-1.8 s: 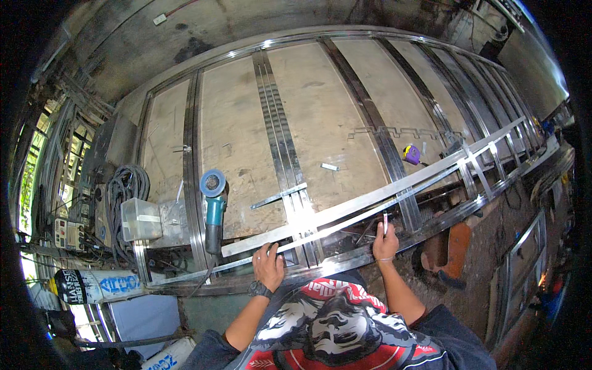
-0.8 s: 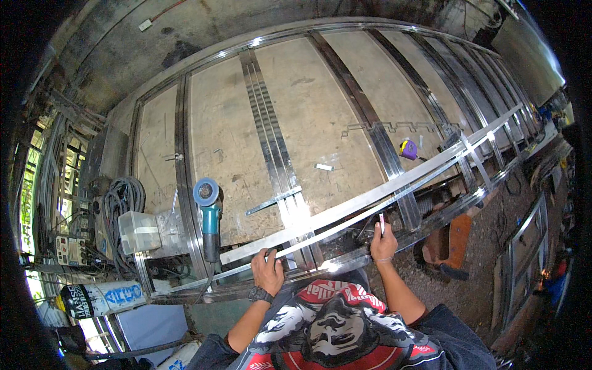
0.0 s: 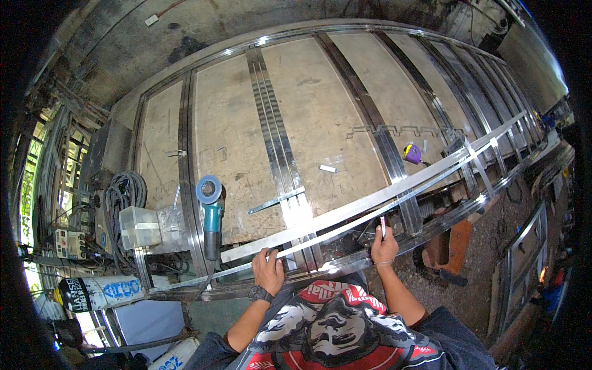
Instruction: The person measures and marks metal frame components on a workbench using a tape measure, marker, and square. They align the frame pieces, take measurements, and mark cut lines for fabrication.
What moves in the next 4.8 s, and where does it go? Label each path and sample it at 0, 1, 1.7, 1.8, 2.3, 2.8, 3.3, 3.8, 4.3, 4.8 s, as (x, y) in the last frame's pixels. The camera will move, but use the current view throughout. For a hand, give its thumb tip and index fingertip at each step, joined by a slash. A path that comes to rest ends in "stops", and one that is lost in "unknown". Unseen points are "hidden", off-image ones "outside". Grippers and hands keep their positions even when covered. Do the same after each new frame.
white marker pen: (383, 228) (383, 227) (384, 228) (377, 223) (345, 167) (338, 173) (317, 188) stops
small silver metal piece: (327, 168) (327, 168) (327, 168) (327, 168) (327, 168) (316, 180) (297, 195) stops
short flat steel strip: (277, 200) (277, 200) (277, 200) (277, 200) (283, 202) (275, 206) (264, 211) stops
left hand: (279, 263)/(276, 252) (279, 263)/(276, 251) (277, 250)/(271, 237) (277, 235)/(271, 222) (281, 204)/(279, 201) (279, 204)/(276, 196) (298, 204)/(295, 190) stops
right hand: (379, 228)/(381, 229) (380, 228)/(381, 229) (378, 227)/(381, 226) (371, 218)/(374, 213) (340, 172)/(345, 174) (329, 183)/(330, 186) (309, 196)/(310, 197) stops

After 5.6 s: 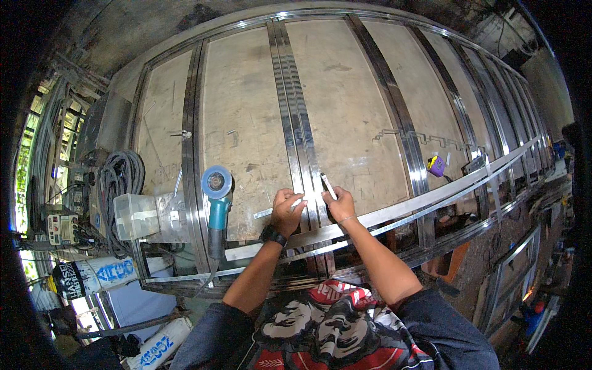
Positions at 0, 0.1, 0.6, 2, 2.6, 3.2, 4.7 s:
white marker pen: (328, 187) (328, 187) (329, 187) (408, 169) (434, 156) (435, 191) (353, 178)
purple and yellow tape measure: (436, 166) (436, 166) (436, 166) (436, 166) (431, 161) (421, 190) (265, 209)
small silver metal piece: (299, 202) (299, 202) (299, 202) (294, 204) (304, 183) (339, 170) (339, 170)
short flat steel strip: (269, 212) (269, 212) (268, 213) (265, 214) (275, 210) (284, 207) hidden
left hand: (304, 204)/(301, 196) (304, 204)/(302, 196) (305, 204)/(301, 196) (300, 204)/(297, 197) (301, 190)/(298, 188) (329, 165)/(324, 153) (287, 204)/(280, 202)
right hand: (323, 192)/(327, 195) (323, 192)/(327, 195) (323, 192)/(326, 195) (403, 167)/(405, 174) (427, 157)/(438, 159) (420, 184)/(424, 186) (338, 182)/(344, 184)

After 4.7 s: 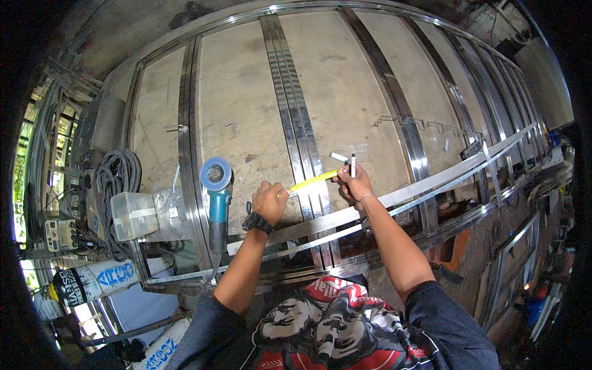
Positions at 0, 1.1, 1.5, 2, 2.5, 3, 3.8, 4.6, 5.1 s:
white marker pen: (353, 166) (354, 171) (384, 165) (373, 158) (368, 147) (377, 135) (345, 182) stops
left hand: (288, 194)/(280, 193) (304, 188)/(299, 190) stops
right hand: (338, 170)/(345, 171) (339, 171)/(343, 171) (376, 162)/(370, 170) (370, 165)/(363, 164) (365, 154)/(362, 155) (370, 141)/(370, 137) (332, 184)/(335, 182) stops

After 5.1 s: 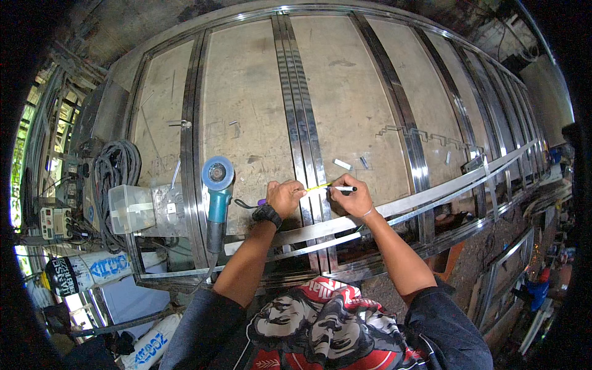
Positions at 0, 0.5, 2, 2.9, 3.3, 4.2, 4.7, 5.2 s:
white marker pen: (343, 189) (345, 188) (374, 197) (367, 254) (365, 250) (339, 188) (346, 184) (348, 184)
right hand: (333, 190)/(336, 187) (334, 187)/(337, 185) (368, 190)/(373, 180) (362, 247)/(368, 234) (361, 242)/(367, 230) (333, 183)/(333, 174) (338, 181)/(338, 173) (340, 181)/(339, 172)

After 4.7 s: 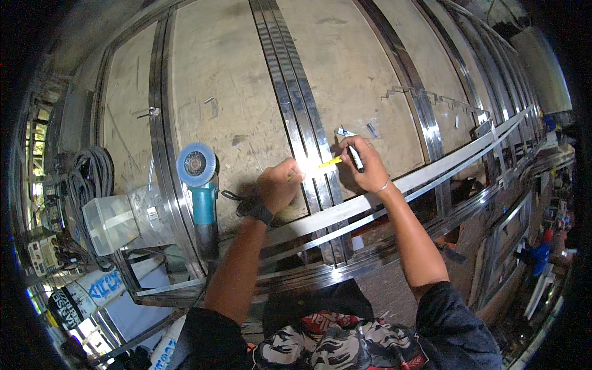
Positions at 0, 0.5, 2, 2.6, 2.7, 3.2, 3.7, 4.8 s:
white marker pen: (355, 158) (357, 157) (337, 195) (334, 196) (333, 195) (333, 195) (334, 193) (360, 202)
right hand: (345, 155)/(344, 145) (346, 155)/(345, 145) (320, 186)/(329, 187) (319, 183)/(326, 186) (318, 183)/(326, 186) (318, 184)/(326, 186) (319, 184)/(328, 186) (343, 181)/(346, 173)

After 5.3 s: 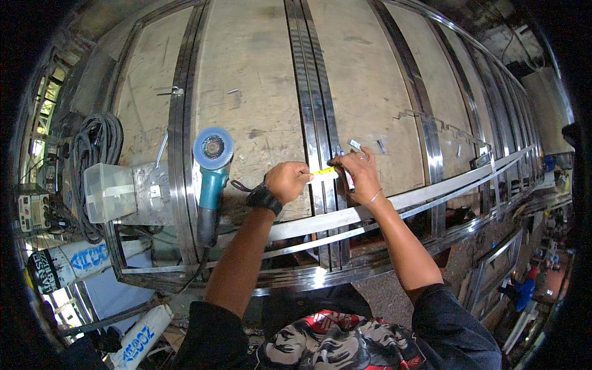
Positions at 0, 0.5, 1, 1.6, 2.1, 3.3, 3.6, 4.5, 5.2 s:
white marker pen: (349, 179) (347, 180) (348, 180) (352, 195) (340, 193) (343, 193) (343, 193) (344, 191) (402, 242)
purple and yellow tape measure: (280, 185) (278, 193) (278, 193) (276, 192) (277, 192) (280, 196) (280, 196) (279, 195) (283, 229)
left hand: (312, 178)/(306, 177) (302, 182)/(297, 181) (302, 181)/(298, 181) (303, 182)/(299, 182) (304, 181)/(300, 181) (304, 182)/(300, 181) (304, 182)/(300, 181) (304, 180)/(301, 182) (281, 194)/(272, 181)
right hand: (344, 178)/(337, 162) (340, 186)/(336, 164) (342, 188)/(337, 164) (333, 185)/(335, 178) (325, 188)/(335, 189) (327, 187)/(338, 189) (325, 186)/(335, 189) (325, 185)/(333, 186) (402, 221)/(400, 211)

